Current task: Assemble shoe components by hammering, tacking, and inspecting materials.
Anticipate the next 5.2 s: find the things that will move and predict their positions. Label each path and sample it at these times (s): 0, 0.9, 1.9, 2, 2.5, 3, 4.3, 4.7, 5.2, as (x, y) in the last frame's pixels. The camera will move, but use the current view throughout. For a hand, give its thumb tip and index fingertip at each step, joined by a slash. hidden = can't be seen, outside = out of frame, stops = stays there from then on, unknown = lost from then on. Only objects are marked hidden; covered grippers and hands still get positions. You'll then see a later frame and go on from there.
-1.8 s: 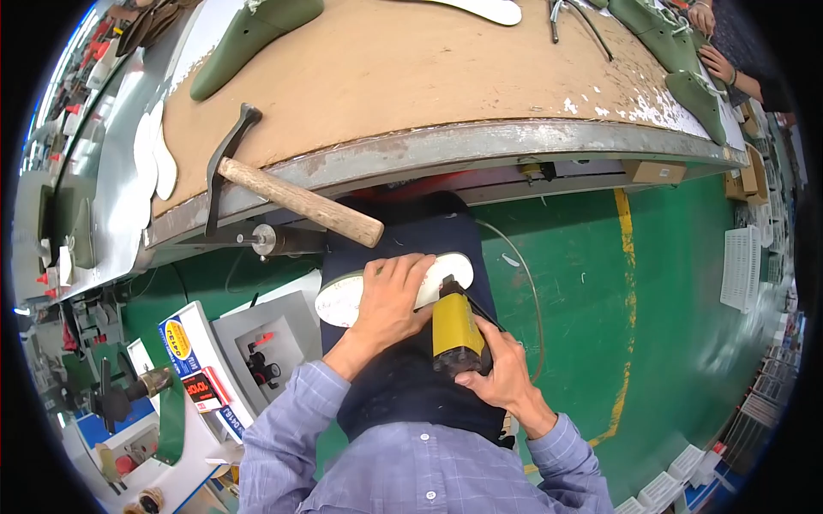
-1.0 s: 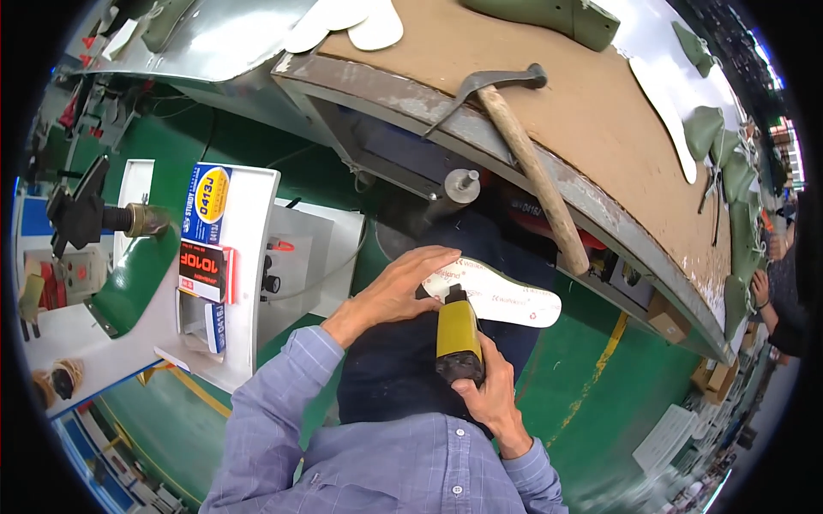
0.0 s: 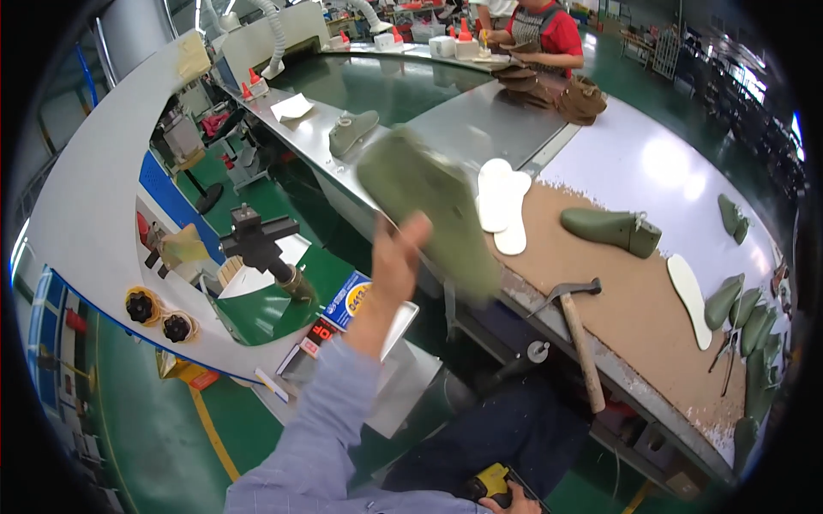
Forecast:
yellow and black pneumatic staple gun: (492, 484) (498, 468) hidden hidden (512, 477) stops
green shoe last with white insole attached: (427, 212) (377, 154) stops
white insole: (495, 194) (489, 189) (523, 283) (505, 305) (565, 328) (600, 243) (571, 262) stops
green shoe last with white lace: (723, 302) (723, 302) (716, 304) (716, 304) (710, 327) (690, 350) (745, 377) (715, 440) (506, 430)
thin metal rod tool: hidden hidden hidden hidden hidden (691, 320) (708, 348) (634, 359) (553, 354)
wooden-handled hammer: (579, 334) (579, 334) (579, 334) (579, 334) (579, 334) (579, 334) (579, 334) (579, 334) (580, 315)
left hand: (417, 219)/(410, 188) (480, 210)/(465, 176) (506, 294)/(510, 277) (486, 321)/(490, 307) (557, 336)/(565, 322) (643, 339)/(676, 297) (698, 381)/(706, 354) (651, 403)/(660, 392) (546, 377)/(556, 371)
right hand: (482, 502)/(511, 483) (511, 477)/(525, 464) (719, 278)/(734, 304) (715, 280)/(731, 297) (718, 300)/(714, 297) (674, 345)/(678, 339) (712, 385)/(709, 374) (701, 388)/(702, 383) (585, 355)/(595, 322)

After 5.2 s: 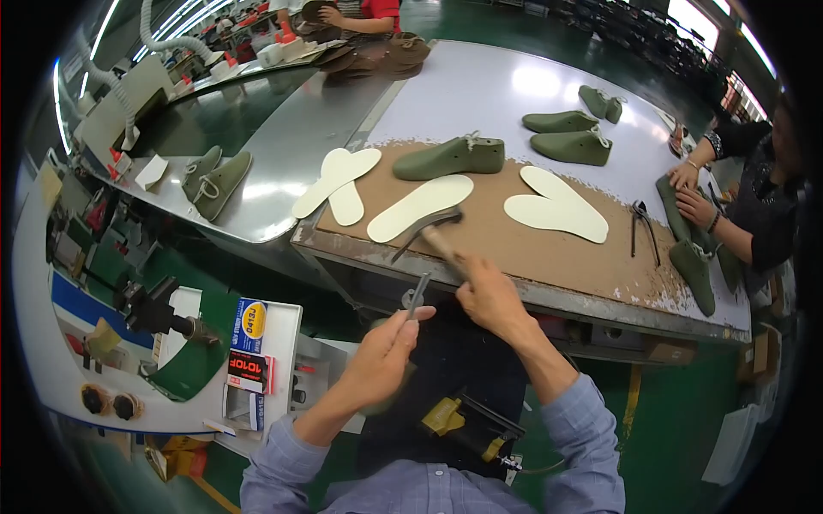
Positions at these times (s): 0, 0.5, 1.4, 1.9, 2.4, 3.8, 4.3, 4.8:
green shoe last with white lace: (390, 385) (389, 343) stops
thin metal rod tool: (418, 298) (454, 284) (458, 280) (460, 283) (457, 285) (457, 284) (457, 282) (457, 277)
wooden-handled hammer: (445, 251) (519, 280) (512, 275) (530, 283) (492, 290) (493, 289) (490, 282) (506, 264)
left hand: (419, 322)/(433, 312) (457, 304)/(453, 305) (458, 294)/(458, 307) (458, 295)/(455, 310) (456, 293)/(456, 311) (457, 294)/(449, 310) (452, 300)/(448, 308) (448, 304)/(445, 307)
right hand: (469, 285)/(466, 251) (527, 325)/(532, 288) (518, 326)/(517, 297) (519, 330)/(519, 302) (516, 331)/(518, 304) (510, 329)/(507, 297) (510, 327)/(506, 298) (520, 315)/(519, 283)

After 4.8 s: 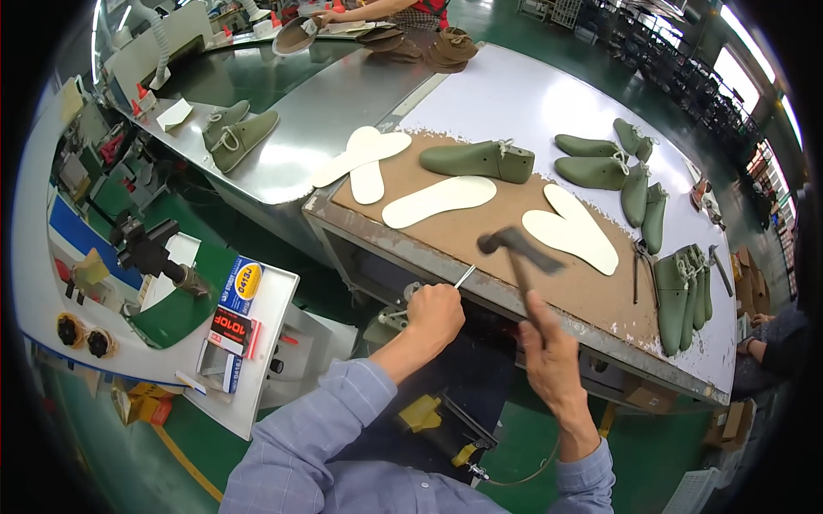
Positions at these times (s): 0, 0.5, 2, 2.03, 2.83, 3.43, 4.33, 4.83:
thin metal rod tool: (463, 279) (460, 277) (466, 282) (468, 281) (466, 280) (462, 283) (469, 277) (477, 324)
wooden-handled hammer: (521, 276) (536, 279) (532, 287) (523, 292) (503, 290) (501, 289) (532, 296) (529, 287)
left hand: (449, 304)/(444, 306) (449, 303)/(442, 308) (461, 299)/(452, 312) (463, 299)/(453, 313) (453, 307)/(446, 311) (465, 296)/(458, 317) (470, 294)/(464, 316) (465, 351)/(454, 353)
right hand: (521, 330)/(527, 298) (525, 332)/(535, 299) (515, 336)/(522, 303) (514, 338)/(521, 305) (507, 330)/(513, 296) (504, 337)/(509, 307) (519, 340)/(532, 312) (497, 330)/(486, 328)

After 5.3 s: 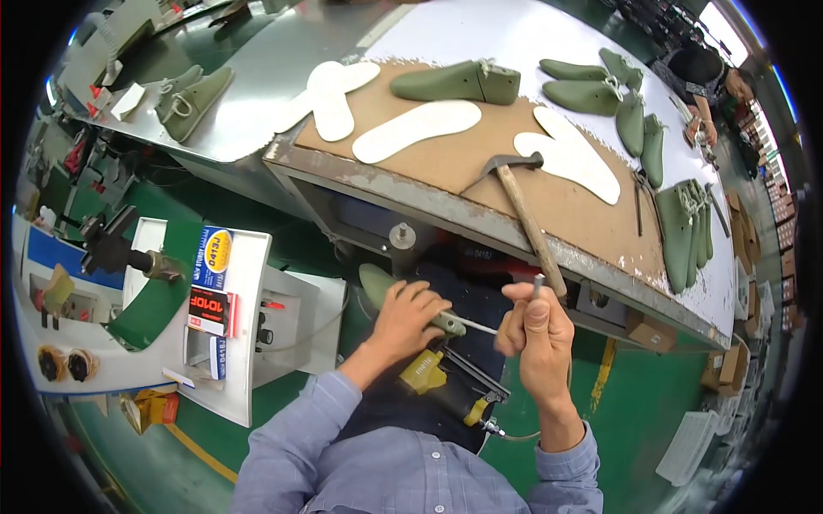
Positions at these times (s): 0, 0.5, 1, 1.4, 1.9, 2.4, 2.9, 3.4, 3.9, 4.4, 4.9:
green shoe last with white lace: (405, 306) (444, 322) (439, 319) (437, 321) (439, 322) (440, 321) (439, 322) (436, 321) (435, 325) (439, 326) (441, 318)
thin metal rod tool: (536, 290) (543, 297) (474, 326) (481, 317) (481, 323) (478, 324) (478, 324) (482, 319) (488, 312) (493, 305) (455, 236)
left hand: (438, 334)/(446, 300) (473, 339)/(470, 313) (467, 334)/(463, 311) (466, 336)/(461, 313) (466, 339)/(465, 315) (468, 340)/(465, 314) (467, 340)/(467, 314) (470, 337)/(465, 316) (480, 335)/(478, 304) (497, 313)/(498, 291) (453, 254)/(461, 275)
right hand: (537, 301)/(504, 301) (543, 317)/(543, 296) (483, 332)/(484, 324) (485, 329)/(484, 322) (488, 332)/(489, 325) (487, 330)/(489, 325) (484, 330)/(489, 326) (486, 326)/(490, 322) (494, 315)/(495, 307) (521, 284)/(508, 288) (524, 233)/(534, 198)

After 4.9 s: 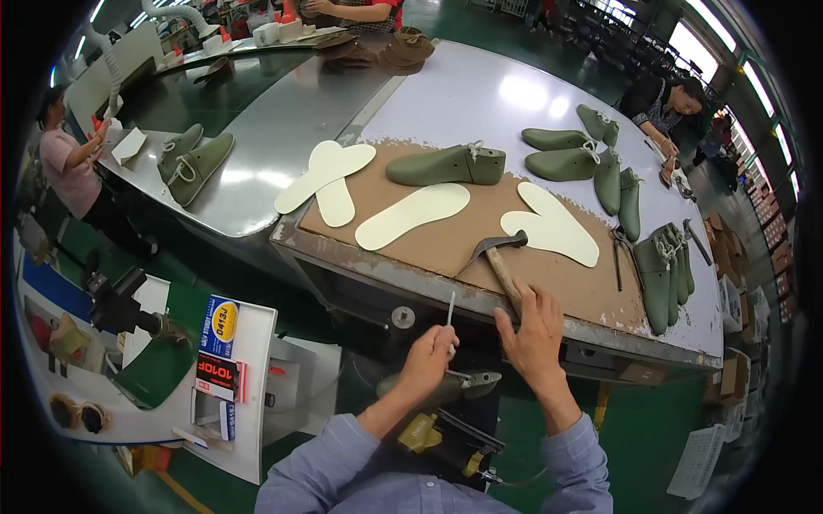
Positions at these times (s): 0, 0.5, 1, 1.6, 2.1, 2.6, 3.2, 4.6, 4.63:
thin metal rod tool: (450, 312) (451, 303) (453, 296) (451, 295) (450, 294) (453, 296) (483, 317) (476, 390) (475, 390)
wooden-handled hammer: (507, 280) (506, 303) (519, 305) (498, 299) (514, 292) (502, 305) (518, 281) stops
left hand: (449, 329)/(456, 347) (451, 312)/(451, 330) (451, 309)/(453, 330) (449, 306)/(453, 328) (450, 304)/(450, 327) (455, 305)/(450, 324) (484, 345)/(472, 345) (463, 403)/(462, 384) (463, 404)/(463, 383)
right hand: (512, 307)/(521, 277) (512, 335)/(511, 300) (512, 334)/(518, 305) (498, 328)/(501, 298) (512, 323)/(516, 289) (499, 333)/(499, 299) (482, 333)/(476, 333) (485, 396)/(491, 396) (485, 395)/(491, 395)

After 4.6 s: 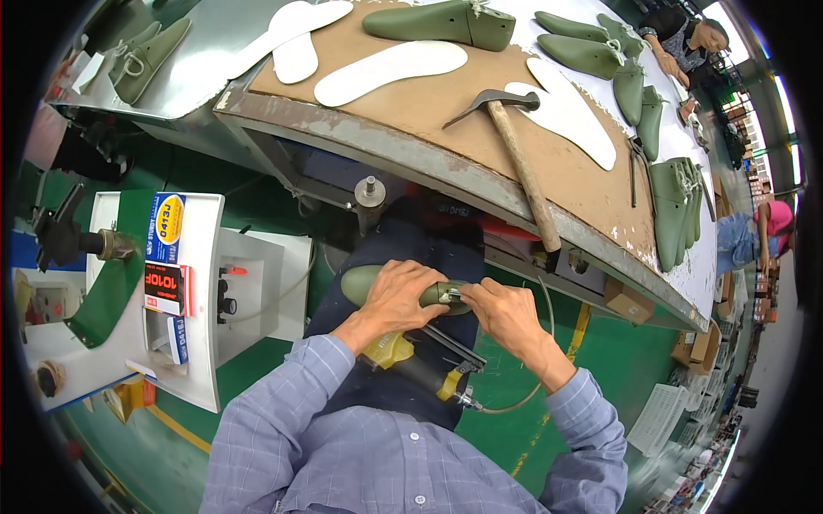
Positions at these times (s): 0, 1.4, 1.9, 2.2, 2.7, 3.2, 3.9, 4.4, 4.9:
green shoe last with white lace: (411, 290) (403, 277) (401, 288) (404, 283) (404, 281) (437, 315) (487, 279) (510, 245) (436, 277)
wooden-handled hammer: (521, 162) (593, 277) (493, 305) (506, 291) (507, 286) (593, 204) stops
white insole: (288, 31) (288, 31) (288, 31) (288, 31) (288, 31) (288, 31) (296, 38) (347, 71) (448, 191)
left hand: (441, 308)/(442, 283) (426, 288)/(423, 264) (421, 297)/(424, 273) (421, 295)/(425, 272) (424, 294)/(421, 269) (449, 345)/(475, 300) (280, 59)/(261, 49) (348, 116)/(334, 72) (411, 273)/(426, 246)
right hand: (468, 301)/(475, 301) (560, 321)/(579, 288) (510, 342)/(518, 309) (533, 329)/(545, 302) (511, 322)/(519, 297) (497, 375)/(475, 282) (509, 357)/(495, 301) (499, 348)/(497, 283) (448, 347)/(466, 268)

